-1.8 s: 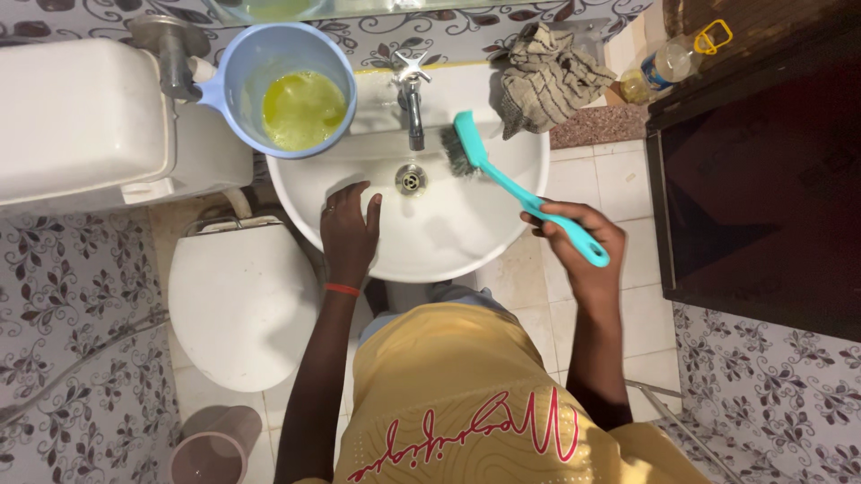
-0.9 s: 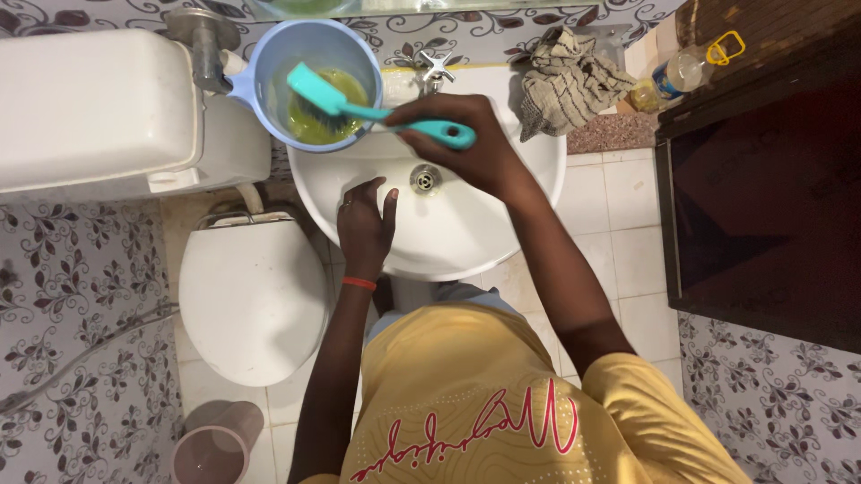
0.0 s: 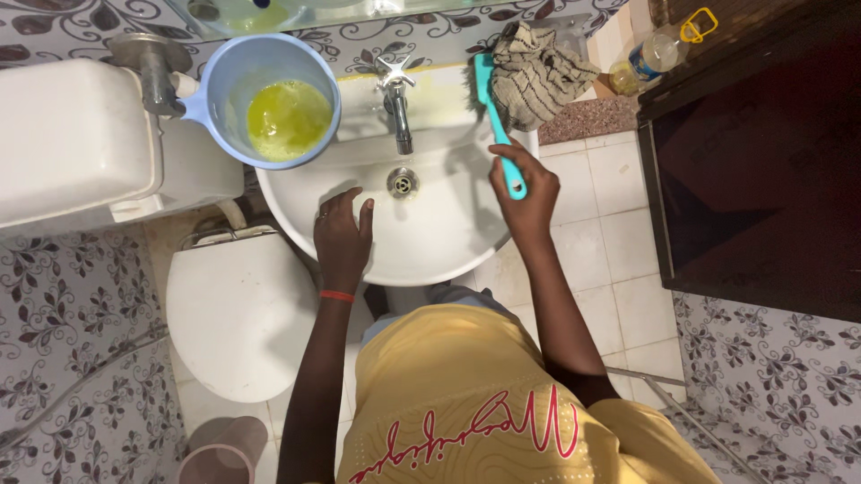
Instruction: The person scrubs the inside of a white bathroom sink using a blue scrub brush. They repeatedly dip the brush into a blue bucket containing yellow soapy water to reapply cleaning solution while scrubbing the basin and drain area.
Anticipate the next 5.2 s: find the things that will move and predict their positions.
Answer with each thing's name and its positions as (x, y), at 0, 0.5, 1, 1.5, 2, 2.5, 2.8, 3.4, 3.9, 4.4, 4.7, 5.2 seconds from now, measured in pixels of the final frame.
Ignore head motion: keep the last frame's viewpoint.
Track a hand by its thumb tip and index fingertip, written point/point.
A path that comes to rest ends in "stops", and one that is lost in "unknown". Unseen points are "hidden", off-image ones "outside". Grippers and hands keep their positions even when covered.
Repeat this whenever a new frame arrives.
turquoise scrub brush: (498, 129) (468, 119) (490, 119) (469, 159) (458, 185) (470, 124) (513, 107) (495, 163) (510, 188) (491, 186) (396, 200) (480, 188)
left hand: (372, 202)/(359, 192) (392, 215)/(364, 187) (407, 226)/(376, 178) (398, 217)/(370, 187) (394, 214)/(372, 188) (394, 217)/(372, 190) (394, 216)/(372, 190) (395, 216)/(374, 190) (394, 218)/(376, 193) (394, 217)/(377, 194) (393, 213)/(377, 193) (389, 210)/(375, 194)
right hand: (493, 165)/(492, 149) (474, 153)/(472, 138) (483, 157)/(482, 143) (480, 196)/(476, 179) (470, 225)/(465, 209) (488, 152)/(477, 140) (519, 138)/(510, 128) (491, 205)/(485, 191) (500, 229)/(496, 221) (484, 224)/(479, 215) (409, 218)/(404, 210) (480, 213)/(477, 201)

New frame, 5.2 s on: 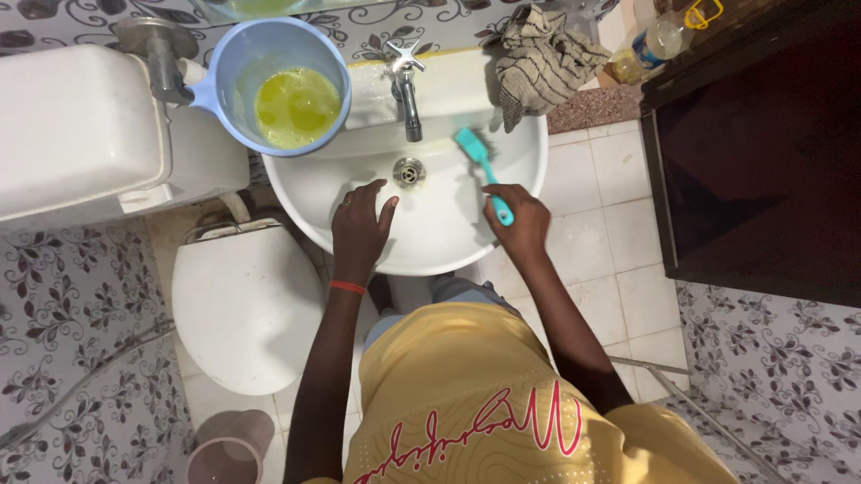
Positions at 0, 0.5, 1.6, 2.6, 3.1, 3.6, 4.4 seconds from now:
turquoise scrub brush: (488, 176) (454, 173) (433, 174) (546, 160) (436, 178) (473, 172) (442, 202)
right hand: (488, 202)/(486, 189) (463, 199)/(456, 180) (453, 207)/(443, 203) (550, 191)/(542, 186) (447, 201)/(439, 193) (474, 194)/(480, 179) (435, 232)/(436, 213)

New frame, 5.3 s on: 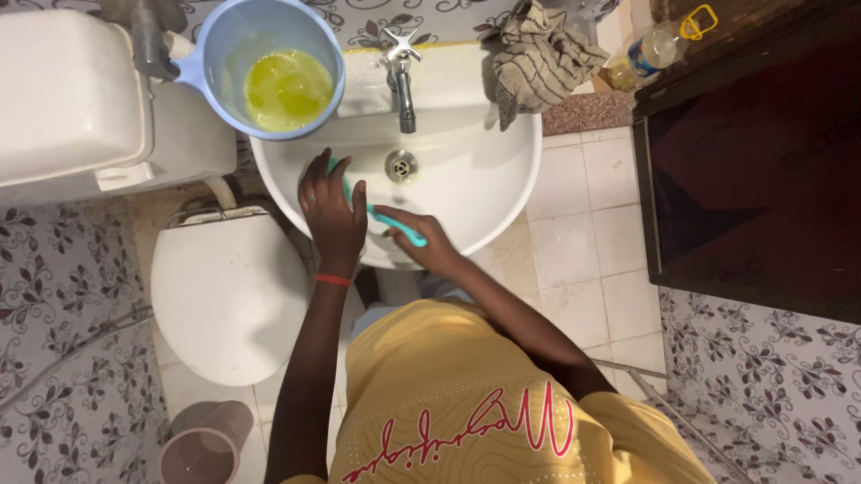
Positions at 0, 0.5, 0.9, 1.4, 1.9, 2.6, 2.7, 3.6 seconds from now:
turquoise scrub brush: (371, 211) (391, 228) (459, 198) (471, 187) (477, 179) (418, 218) (377, 216) (365, 211)
left hand: (364, 182)/(349, 159) (363, 181)/(347, 160) (364, 181)/(351, 161) (362, 180)/(353, 164) (361, 180)/(349, 162) (317, 206)/(315, 170) (307, 204)/(297, 168) (305, 213)/(290, 169)
right hand: (390, 240)/(378, 212) (428, 240)/(405, 225) (445, 240)/(439, 211) (458, 220)/(456, 192) (460, 225)/(459, 192) (422, 235)/(408, 211) (414, 225)/(391, 211) (389, 222)/(368, 209)

